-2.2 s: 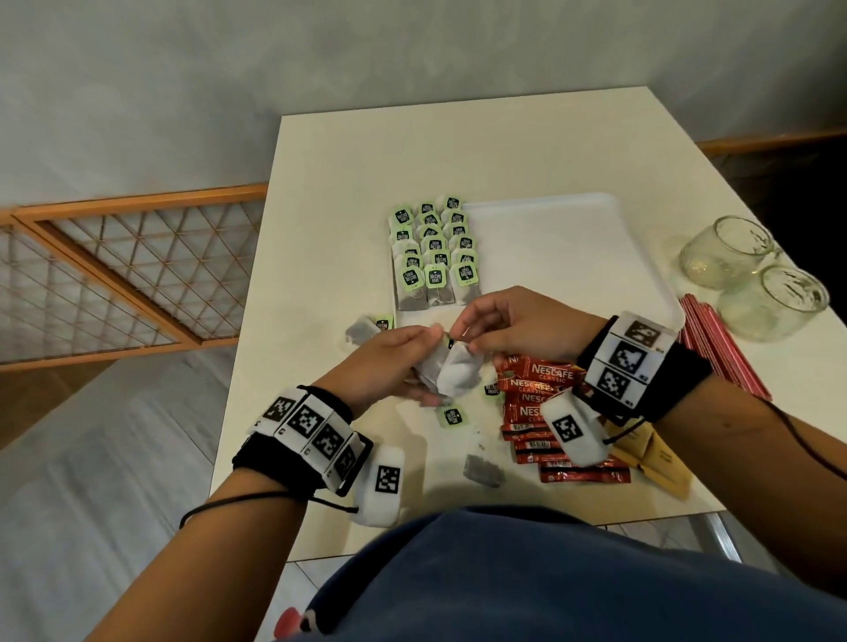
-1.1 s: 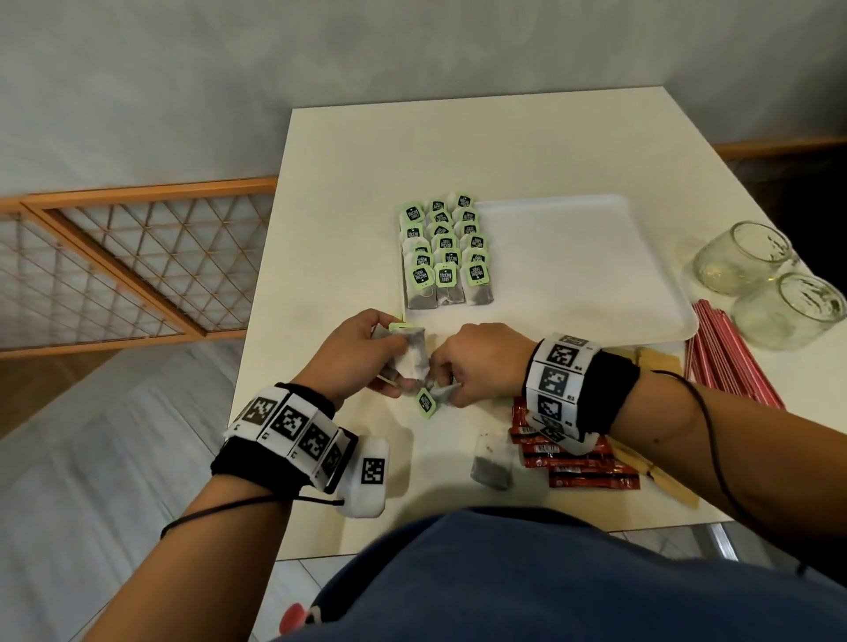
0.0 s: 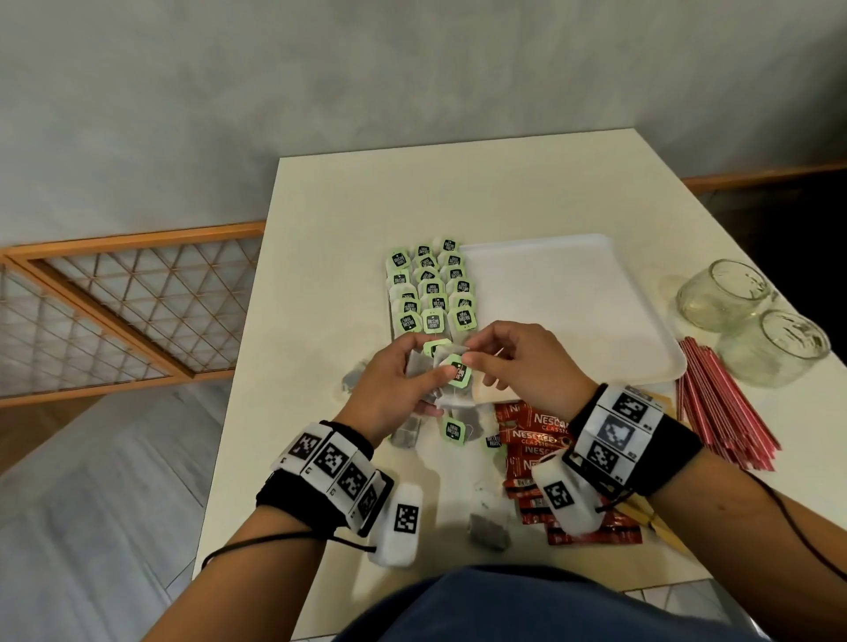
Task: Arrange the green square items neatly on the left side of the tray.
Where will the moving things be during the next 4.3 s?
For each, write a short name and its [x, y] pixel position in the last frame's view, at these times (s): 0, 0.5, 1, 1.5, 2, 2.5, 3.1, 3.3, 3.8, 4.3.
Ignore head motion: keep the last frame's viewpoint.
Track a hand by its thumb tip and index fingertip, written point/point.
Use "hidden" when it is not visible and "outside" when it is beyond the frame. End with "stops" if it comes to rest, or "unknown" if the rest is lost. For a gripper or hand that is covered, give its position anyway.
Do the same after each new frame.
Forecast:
green-tagged tea bag: [455, 373] [458, 373] [431, 337] [435, 325] stops
green-tagged tea bag: hidden [406, 361] [393, 359] [416, 353] [462, 344] [468, 331] [445, 327] [445, 328] [462, 339] [478, 356]
left hand: [455, 365]/[443, 340] [398, 339]/[399, 339] [386, 340]/[387, 341] [416, 328]/[412, 332] [432, 348]/[423, 337] [451, 334]/[453, 329] [445, 314]/[444, 302] [446, 315]/[445, 302] [448, 330]/[455, 321] [401, 319]/[417, 318]
right hand: [463, 358]/[466, 352] [471, 364]/[460, 353] [439, 329]/[440, 325] [430, 361]/[423, 347] [471, 326]/[465, 326] [479, 317]/[476, 319] [466, 342]/[474, 329] [456, 359]/[459, 343] [467, 336]/[461, 314] [484, 347]/[486, 345]

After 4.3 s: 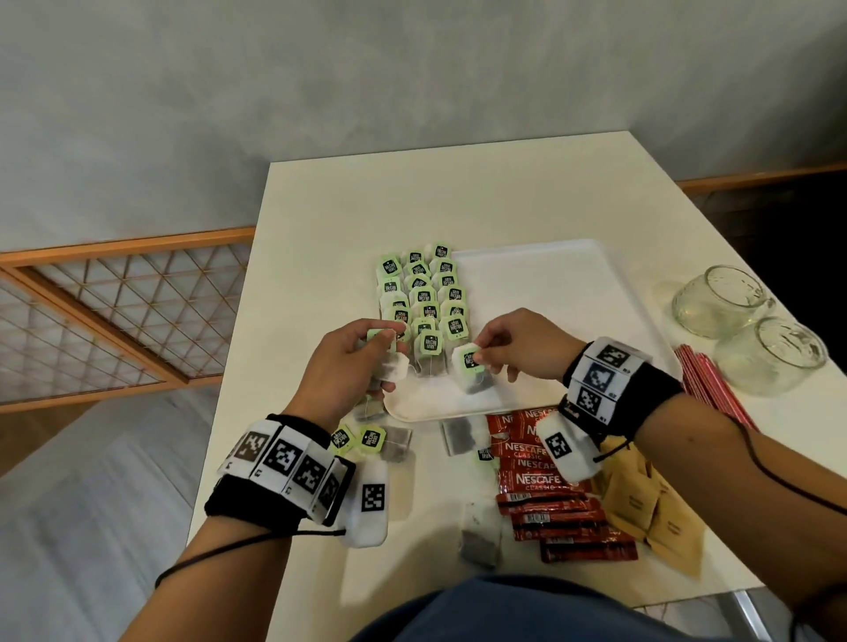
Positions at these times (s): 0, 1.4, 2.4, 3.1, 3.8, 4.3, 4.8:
green-tagged tea bag: [390, 364] [442, 368] [399, 359] [407, 362] [407, 362] [396, 361] [393, 359]
green-tagged tea bag: [376, 344] [398, 363] [356, 363] [410, 344] [443, 382] [431, 363] [428, 365]
left hand: [389, 331]/[406, 330] [438, 353]/[433, 360] [348, 356]/[362, 327] [420, 353]/[413, 302] [377, 352]/[372, 342] [401, 344]/[390, 353] [403, 348]/[384, 333]
right hand: [476, 358]/[478, 356] [444, 350]/[436, 330] [401, 353]/[405, 342] [413, 338]/[417, 333] [443, 364]/[438, 358] [434, 348]/[430, 341] [483, 338]/[483, 334]

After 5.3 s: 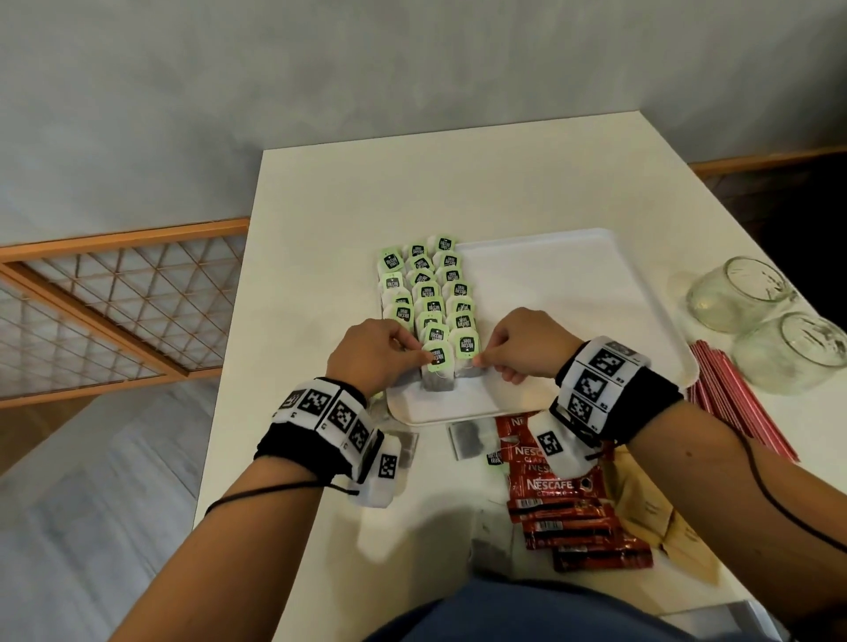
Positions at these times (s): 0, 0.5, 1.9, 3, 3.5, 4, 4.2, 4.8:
green-tagged tea bag: [490, 551] [490, 551] [490, 551] [490, 551] [490, 551] [490, 551] [490, 551] [477, 437]
green-tagged tea bag: [466, 439] [466, 439] hidden [475, 450] [474, 425] [445, 446] [441, 445] [436, 430]
green-tagged tea bag: [404, 447] [404, 447] [462, 444] [438, 439] [431, 422] hidden hidden hidden
green-tagged tea bag: [366, 411] [364, 414] hidden [414, 469] [410, 459] hidden hidden hidden
left hand: [435, 354]/[417, 353] [362, 428]/[372, 392] [438, 478]/[429, 449] [436, 434]/[429, 422] [424, 412]/[431, 407] [448, 460]/[442, 432] [445, 456]/[440, 438] [443, 435]/[463, 403]
right hand: [474, 360]/[491, 364] [467, 412]/[475, 405] [496, 459]/[483, 428] [472, 492]/[478, 444] [488, 413]/[479, 417] [485, 531]/[486, 481] [495, 557]/[482, 509] [478, 441]/[467, 413]

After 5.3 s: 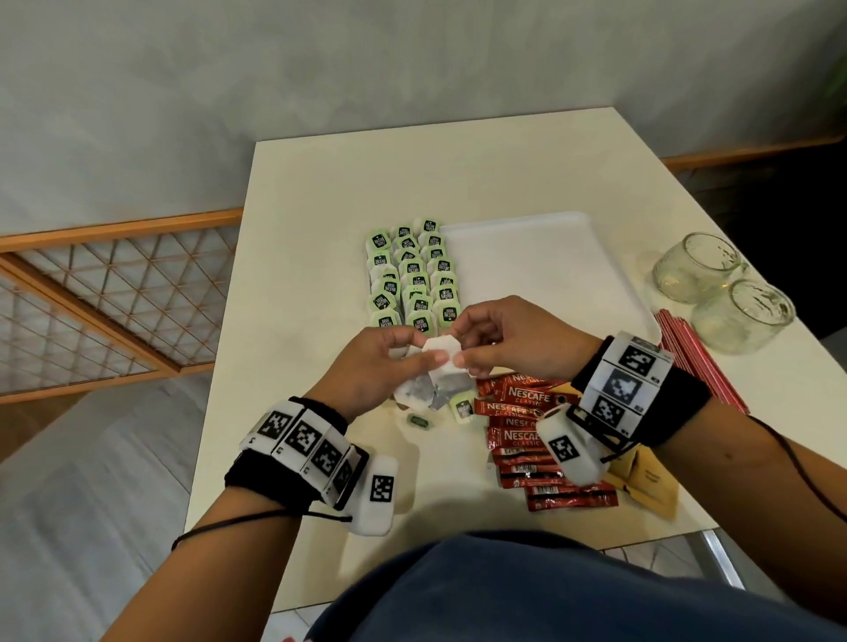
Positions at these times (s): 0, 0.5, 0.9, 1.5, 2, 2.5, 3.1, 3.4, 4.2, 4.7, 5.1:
green-tagged tea bag: [445, 360] [401, 327] [399, 332] [446, 347] [462, 357] [450, 337] hidden hidden hidden [449, 343] hidden
green-tagged tea bag: [414, 389] [374, 352] [376, 358] [416, 376] [381, 378] [383, 366] [413, 347] [444, 326] [433, 346] [399, 335] [390, 347]
green-tagged tea bag: hidden hidden hidden hidden hidden hidden hidden [371, 351] [398, 376] [337, 362] [346, 363]
left hand: [445, 352]/[436, 357] [393, 307]/[391, 318] [389, 314]/[393, 326] [433, 331]/[435, 338] [398, 348]/[404, 348] [393, 336]/[407, 337] [405, 324]/[417, 326] [377, 313]/[385, 321] [420, 342]/[417, 348] [358, 320]/[356, 323] [363, 322]/[364, 328]
right hand: [457, 362]/[452, 345] [496, 351]/[490, 349] [512, 358]/[498, 349] [459, 337]/[453, 313] [470, 344]/[469, 339] [452, 329]/[448, 313] [435, 353]/[431, 340] [462, 332]/[460, 317] [439, 328]/[421, 311] [404, 320]/[404, 313] [395, 331]/[397, 326]

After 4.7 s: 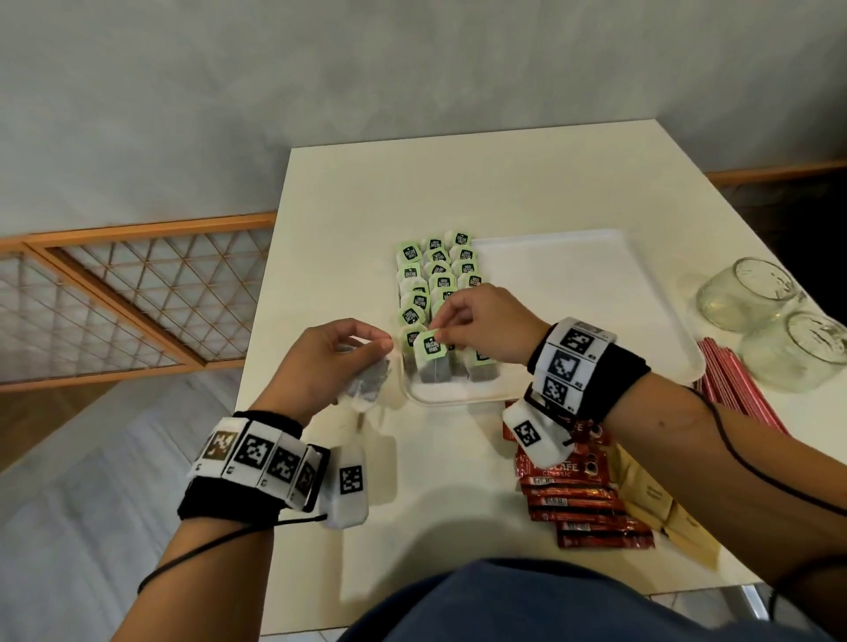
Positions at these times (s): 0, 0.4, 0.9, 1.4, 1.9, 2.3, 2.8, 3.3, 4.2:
green-tagged tea bag: [367, 380] [375, 381] [428, 365] [470, 336] [474, 332] [456, 355] [460, 355] [460, 369] hidden
green-tagged tea bag: hidden hidden hidden [405, 363] [414, 367] [422, 371] [433, 375] [382, 355] [432, 377]
left hand: [390, 337]/[388, 341] [394, 339]/[395, 345] [426, 329]/[429, 313] [427, 345]/[419, 345] [464, 343]/[468, 339] [441, 336]/[445, 335] [441, 340]/[444, 344] [388, 321]/[397, 318] [435, 340]/[445, 358]
right hand: [435, 338]/[435, 331] [425, 348]/[427, 343] [429, 375]/[453, 379] [476, 344]/[479, 347] [472, 342]/[477, 348] [484, 379]/[468, 362] [471, 347]/[464, 326] [469, 358]/[468, 352] [454, 369]/[447, 360]

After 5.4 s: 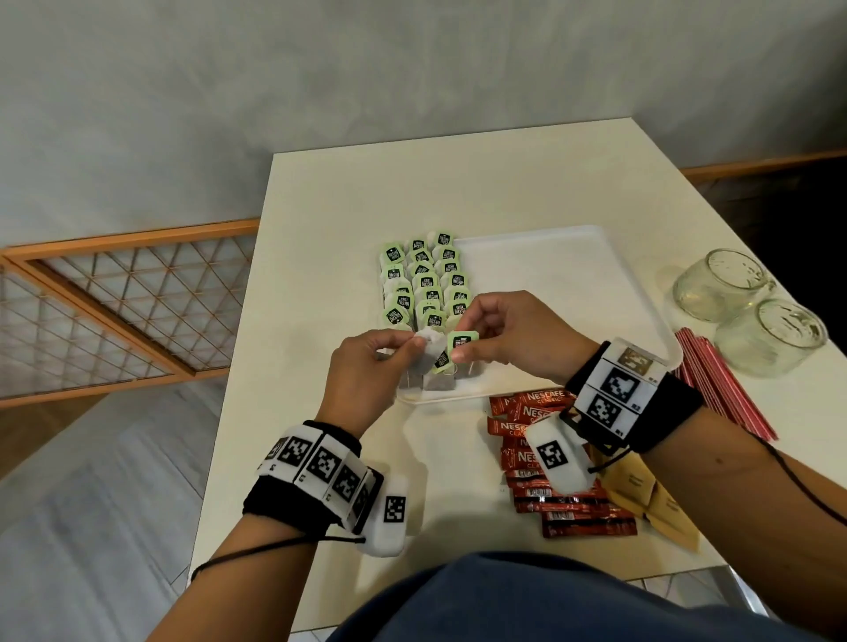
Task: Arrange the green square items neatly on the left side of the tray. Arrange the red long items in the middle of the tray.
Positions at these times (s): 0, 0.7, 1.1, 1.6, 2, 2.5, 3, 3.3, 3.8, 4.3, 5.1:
green-tagged tea bag: [434, 349] [447, 345] [475, 366] [468, 368] [471, 367] [471, 367] [471, 367] [471, 367] [471, 367] [471, 367] hidden
green-tagged tea bag: hidden [406, 372] [403, 368] [405, 370] [422, 344] [405, 370] stops
red Nescafe stick sachet: [532, 398] [532, 398] [532, 398] [532, 398] [532, 398] [532, 398] [532, 398] [532, 398] [551, 405] [552, 416] [586, 326]
red Nescafe stick sachet: [537, 414] [537, 414] [537, 414] [537, 414] [537, 414] [537, 414] [537, 414] [537, 414] [539, 417] [538, 427] [504, 318]
left hand: [418, 334]/[421, 337] [413, 330]/[429, 332] [372, 351]/[395, 339] [394, 357]/[404, 347] [416, 331]/[413, 310] [403, 352]/[411, 345] [407, 345]/[410, 341] [409, 354]/[411, 342] [541, 434]/[537, 386] [552, 427]/[533, 396] [552, 318]/[524, 347]
right hand: [451, 357]/[459, 336] [460, 341]/[460, 333] [480, 358]/[479, 349] [464, 354]/[468, 330] [425, 333]/[439, 340] [452, 330]/[453, 338] [505, 327]/[504, 335] [515, 336]/[515, 341] [549, 448]/[543, 401] [546, 434]/[549, 416] [598, 314]/[587, 318]

